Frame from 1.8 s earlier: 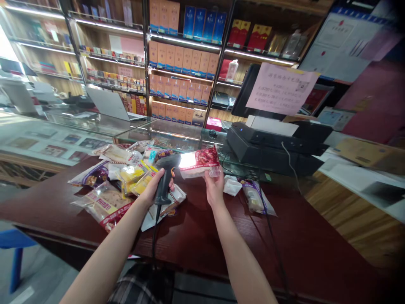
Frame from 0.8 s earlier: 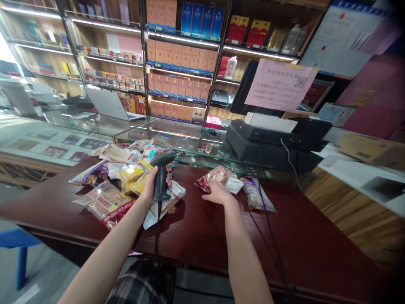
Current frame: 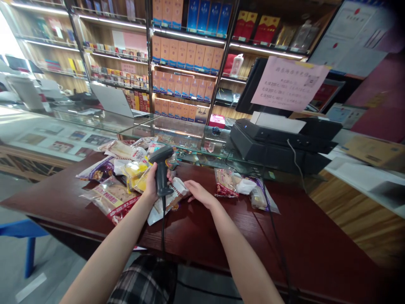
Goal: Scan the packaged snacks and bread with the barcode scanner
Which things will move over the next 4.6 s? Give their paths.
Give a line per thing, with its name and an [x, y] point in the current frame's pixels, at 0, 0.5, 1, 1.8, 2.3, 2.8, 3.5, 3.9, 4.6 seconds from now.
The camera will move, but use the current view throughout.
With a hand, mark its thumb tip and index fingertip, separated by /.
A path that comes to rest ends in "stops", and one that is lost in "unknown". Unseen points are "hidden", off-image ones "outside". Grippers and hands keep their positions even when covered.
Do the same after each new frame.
black barcode scanner: [161, 165] [159, 164] [170, 172] [177, 177] [177, 176] [176, 176] [166, 169] [157, 165] [155, 164]
white snack packet: [170, 199] [180, 183] [201, 164] [199, 169] [199, 169] [199, 170] [207, 172] stops
left hand: [157, 162]/[170, 166] [154, 161]/[168, 164] [166, 165]/[181, 173] [174, 170]/[184, 182] [174, 170]/[184, 181] [175, 169]/[183, 180] [161, 163]/[173, 171] [150, 161]/[166, 164] [147, 160]/[164, 163]
right hand: [183, 182]/[182, 186] [193, 177]/[195, 176] [213, 171]/[216, 166] [206, 172]/[209, 167] [208, 173]/[211, 168] [207, 173]/[210, 166] [203, 177]/[203, 170] [191, 186]/[190, 179] [177, 193]/[175, 181]

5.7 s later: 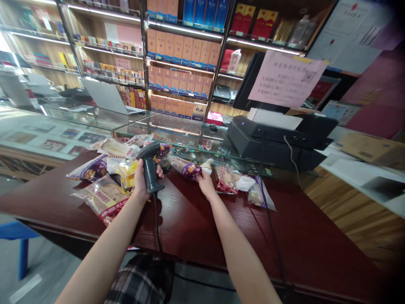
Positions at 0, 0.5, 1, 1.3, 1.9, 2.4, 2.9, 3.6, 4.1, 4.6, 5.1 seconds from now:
black barcode scanner: [149, 163] [156, 164] [166, 173] [167, 173] [164, 169] [156, 168] [147, 163] [151, 164] [172, 177] stops
purple and clear bread packet: [186, 168] [205, 160] [196, 165] [197, 165] [198, 160] [223, 170] [225, 174] stops
small yellow cake packet: [144, 181] [144, 181] [144, 181] [144, 181] [144, 181] [144, 181] [179, 183] [191, 171] [198, 165] stops
left hand: [142, 156]/[159, 161] [151, 159]/[165, 165] [164, 164]/[174, 173] [167, 164]/[174, 174] [160, 163]/[171, 172] [151, 160]/[162, 167] [139, 159]/[154, 162] [145, 158]/[160, 162] [173, 170]/[181, 180] stops
right hand: [195, 172]/[193, 169] [215, 166]/[214, 165] [207, 167]/[205, 167] [206, 167]/[204, 167] [211, 165]/[208, 164] [207, 175]/[200, 165] [192, 182]/[185, 180] [200, 170]/[197, 168] [203, 168]/[205, 165] stops

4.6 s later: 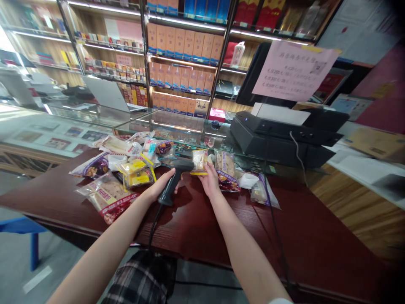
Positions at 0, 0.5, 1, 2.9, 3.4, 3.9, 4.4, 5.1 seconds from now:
black barcode scanner: [175, 176] [175, 175] [177, 176] [146, 164] stops
small yellow cake packet: [200, 162] [200, 163] [200, 160] [213, 166] stops
small yellow cake packet: [135, 165] [135, 165] [135, 165] [168, 175] [171, 174] [171, 174] [174, 172] [179, 174]
left hand: [176, 168]/[182, 180] [176, 168]/[183, 180] [177, 168]/[184, 181] [140, 158]/[150, 162] [140, 160]/[152, 161] stops
right hand: [205, 165]/[207, 162] [205, 164]/[206, 162] [205, 164]/[206, 160] [187, 181]/[182, 180] [180, 184]/[182, 183] [182, 180]/[181, 179] [186, 186]/[179, 175] [186, 178]/[187, 172]

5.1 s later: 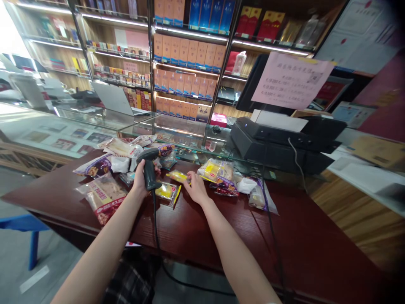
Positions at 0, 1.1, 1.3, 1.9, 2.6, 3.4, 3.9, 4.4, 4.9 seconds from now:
black barcode scanner: [149, 165] [167, 176] [167, 177] [167, 176] [163, 176] [150, 165] [163, 173] [169, 178] [169, 177]
small yellow cake packet: [178, 177] [196, 164] [195, 164] [194, 164] [227, 167] [230, 170] stops
small yellow cake packet: [167, 192] [167, 192] [167, 192] [167, 192] [167, 192] [183, 175] [192, 167] [196, 168] [196, 168]
left hand: [143, 161]/[155, 164] [168, 168]/[174, 178] [169, 169]/[175, 179] [168, 167]/[175, 177] [164, 166]/[171, 175] [143, 160]/[158, 164] [161, 163]/[171, 172] [169, 169]/[177, 181] [169, 168]/[177, 179]
right hand: [186, 181]/[186, 175] [203, 167]/[197, 165] [203, 167]/[196, 164] [199, 167]/[195, 165] [218, 169]/[227, 161] [186, 179]/[189, 175] [199, 169]/[191, 169] [201, 168]/[195, 166] [201, 168]/[195, 166]

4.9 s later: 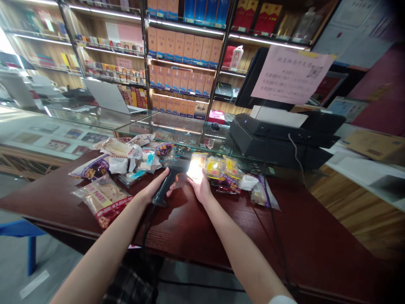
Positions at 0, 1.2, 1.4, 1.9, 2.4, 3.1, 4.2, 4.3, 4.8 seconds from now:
black barcode scanner: [170, 177] [106, 176] [128, 167] [165, 158] [148, 158] [150, 160] [152, 157] stops
small yellow cake packet: [197, 167] [219, 164] stops
red and clear bread packet: [105, 200] [105, 200] [105, 200] [158, 190] [155, 173] [173, 134] [181, 141] [181, 141] [177, 141]
left hand: [170, 168]/[178, 179] [105, 165]/[115, 172] [124, 160]/[134, 167] [161, 149]/[169, 154] [148, 149]/[155, 158] [150, 151]/[160, 162] [150, 148]/[161, 158] stops
right hand: [202, 167]/[196, 165] [205, 171]/[207, 161] [183, 183]/[180, 175] [177, 196]/[173, 182] [186, 191]/[185, 173] [189, 154]/[192, 151] [184, 157]/[187, 153] stops

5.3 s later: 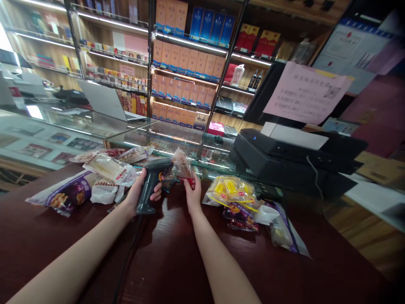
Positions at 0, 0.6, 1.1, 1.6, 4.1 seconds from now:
black barcode scanner: [151, 181] [138, 173] [138, 173] [136, 171] [133, 173]
red and clear bread packet: [184, 167] [189, 175] [192, 178] [190, 177] [196, 214]
left hand: [148, 167]/[162, 179] [129, 164]/[145, 171] [130, 164]/[142, 178] [128, 164]/[143, 170] [124, 162]/[139, 168]
right hand: [186, 179]/[191, 171] [176, 189]/[179, 174] [178, 187]/[183, 177] [181, 190]/[187, 171] unknown

